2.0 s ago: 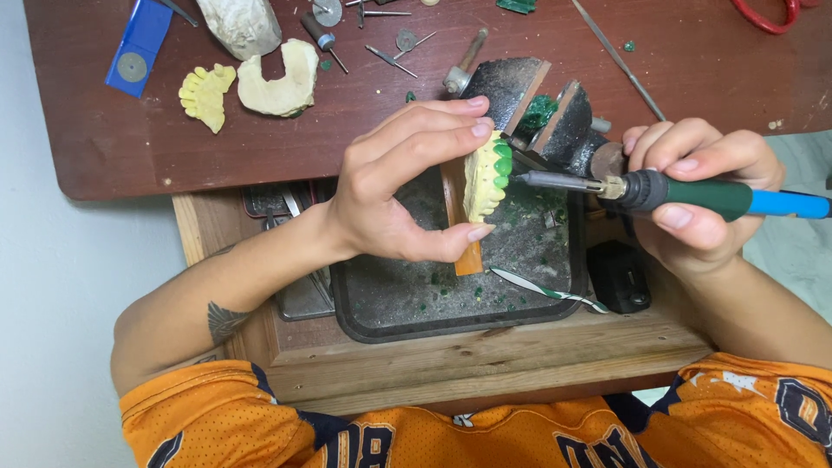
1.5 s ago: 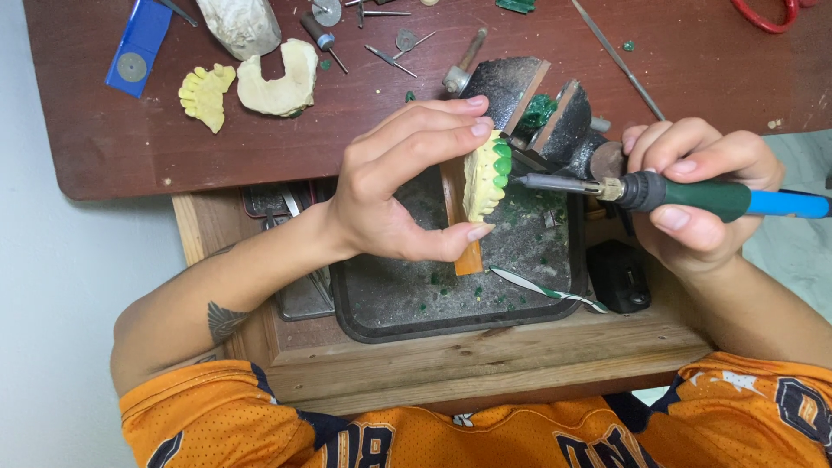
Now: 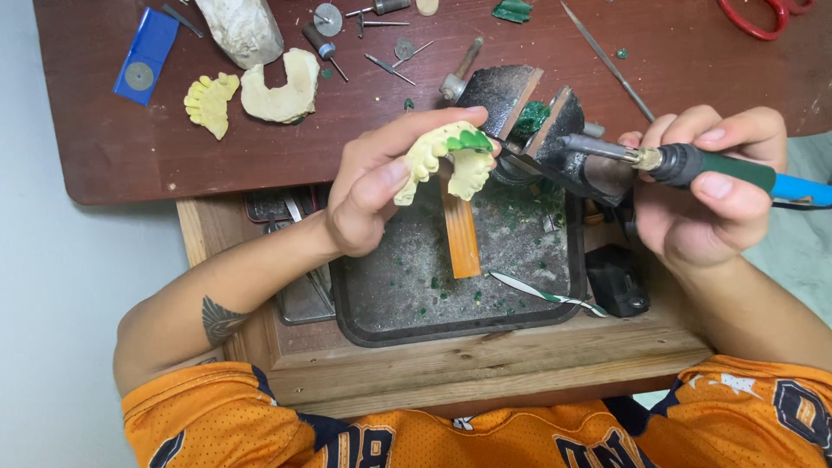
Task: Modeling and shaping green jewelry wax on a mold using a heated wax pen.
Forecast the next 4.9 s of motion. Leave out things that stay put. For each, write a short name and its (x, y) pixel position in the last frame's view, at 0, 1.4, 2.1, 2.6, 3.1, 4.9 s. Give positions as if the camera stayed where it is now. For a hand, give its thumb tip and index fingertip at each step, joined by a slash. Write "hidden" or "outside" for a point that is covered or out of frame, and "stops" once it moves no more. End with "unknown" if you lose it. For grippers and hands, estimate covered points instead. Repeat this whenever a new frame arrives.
yellow dental mold with green wax teeth: (450, 146) (479, 182) (476, 186) (475, 188) (471, 183) (471, 182)
heated wax pen with green and blue handle: (697, 165) (688, 147) (687, 147) (688, 148) (663, 198) (650, 204)
left hand: (404, 176)/(469, 116) (476, 216)/(476, 153) (469, 220)/(482, 151) (467, 221)/(482, 151) (460, 213)/(480, 147) (459, 215)/(478, 142)
right hand: (707, 183)/(717, 144) (700, 149)/(716, 125) (696, 152)/(714, 124) (700, 149)/(716, 124) (654, 217)/(682, 180) (640, 226)/(666, 190)

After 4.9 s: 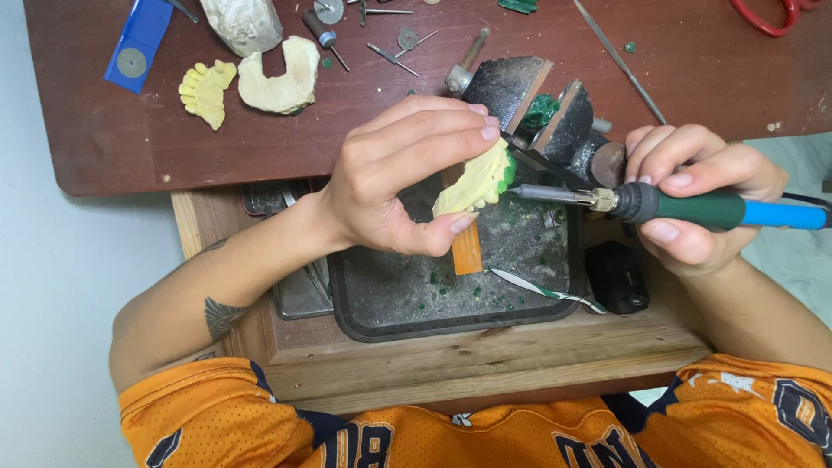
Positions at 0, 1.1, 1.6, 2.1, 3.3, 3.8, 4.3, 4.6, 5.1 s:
heated wax pen with green and blue handle: (662, 204) (660, 204) (670, 196) (713, 160) (706, 149) (705, 149) (678, 197) (668, 199) (667, 198)
left hand: (466, 212)/(489, 137) (469, 211)/(489, 137) (469, 212)/(490, 139) (465, 209)/(489, 134) (493, 213)/(492, 139) stops
right hand: (650, 226)/(679, 191) (646, 225)/(675, 189) (659, 217)/(691, 182) (720, 169)/(741, 139) (718, 151)/(737, 126) (720, 150)/(737, 126) (668, 212)/(700, 177) (657, 217)/(690, 183) (656, 216)/(688, 182)

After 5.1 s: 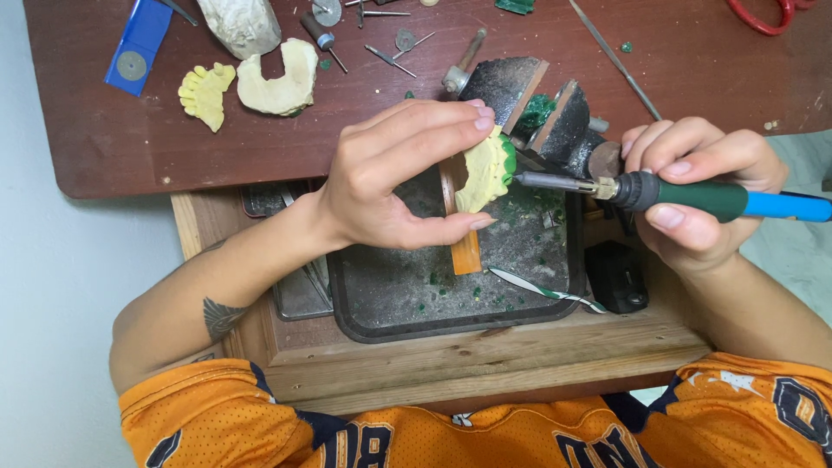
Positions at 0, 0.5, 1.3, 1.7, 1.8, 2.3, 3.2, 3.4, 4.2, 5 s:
yellow dental mold with green wax teeth: (487, 170) (488, 170) (489, 171) (488, 170) (488, 170) (488, 170) (488, 170) (488, 170) (482, 172) (466, 173)
heated wax pen with green and blue handle: (663, 194) (663, 193) (662, 194) (663, 195) (662, 196) (664, 193) (662, 192) (664, 192) (700, 170) (700, 151)
left hand: (486, 207)/(487, 131) (488, 208)/(489, 131) (487, 208)/(488, 132) (486, 209)/(488, 132) (486, 209)/(487, 133) (487, 207)/(488, 131) (488, 210)/(489, 133) (488, 210)/(488, 133) (492, 206)/(477, 133) (470, 204)/(463, 135)
right hand: (653, 212)/(684, 178) (652, 212)/(684, 179) (652, 213)/(684, 179) (653, 214)/(687, 180) (655, 213)/(688, 179) (653, 211)/(688, 177) (653, 210)/(686, 176) (655, 211)/(687, 178) (706, 184)/(721, 146) (708, 157)/(729, 131)

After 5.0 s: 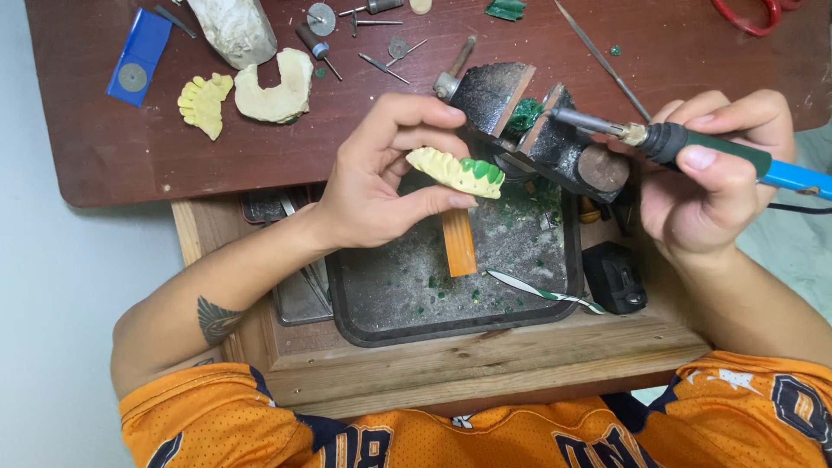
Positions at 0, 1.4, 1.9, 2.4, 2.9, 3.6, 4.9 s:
heated wax pen with green and blue handle: (688, 147) (679, 150) (680, 151) (680, 167) (657, 182) (655, 181) (691, 159)
left hand: (462, 202)/(453, 135) (464, 198)/(462, 156) (464, 199)/(461, 155) stops
right hand: (696, 152)/(715, 126) (686, 159)/(703, 133) (687, 158)/(706, 134) (680, 177)/(706, 147) (648, 199)/(680, 164) (645, 197)/(676, 162) (698, 168)/(718, 139)

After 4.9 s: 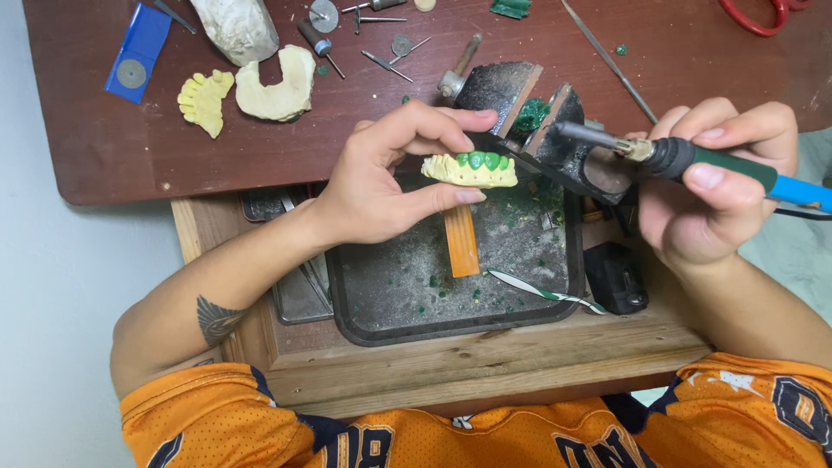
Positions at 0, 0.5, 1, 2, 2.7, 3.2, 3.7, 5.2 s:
heated wax pen with green and blue handle: (693, 161) (693, 148) (691, 145) (690, 150) (659, 188) (654, 188) (654, 188) (687, 149)
right hand: (700, 171)/(720, 141) (703, 151)/(724, 129) (701, 146)/(720, 124) (702, 153)/(722, 132) (651, 202)/(682, 171) (646, 205)/(679, 172) (647, 205)/(680, 171) (699, 152)/(718, 130)

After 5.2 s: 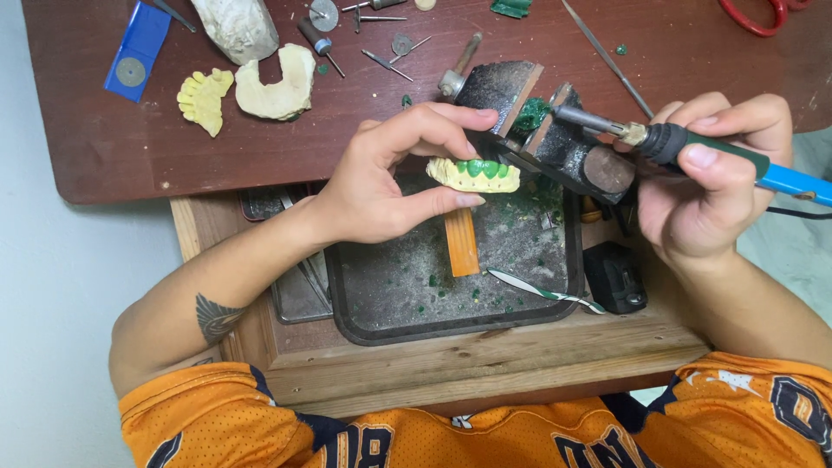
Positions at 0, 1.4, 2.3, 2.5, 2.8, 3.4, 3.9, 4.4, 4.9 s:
heated wax pen with green and blue handle: (686, 148) (655, 186) (654, 184) (657, 186) (655, 187) (656, 182) (661, 179) (694, 151) (691, 147)
right hand: (698, 151)/(717, 129) (647, 199)/(679, 170) (646, 198)/(681, 168) (649, 199)/(681, 171) (648, 201)/(679, 171) (648, 197)/(682, 167) (657, 192)/(688, 161) (707, 151)/(725, 129) (704, 149)/(723, 131)

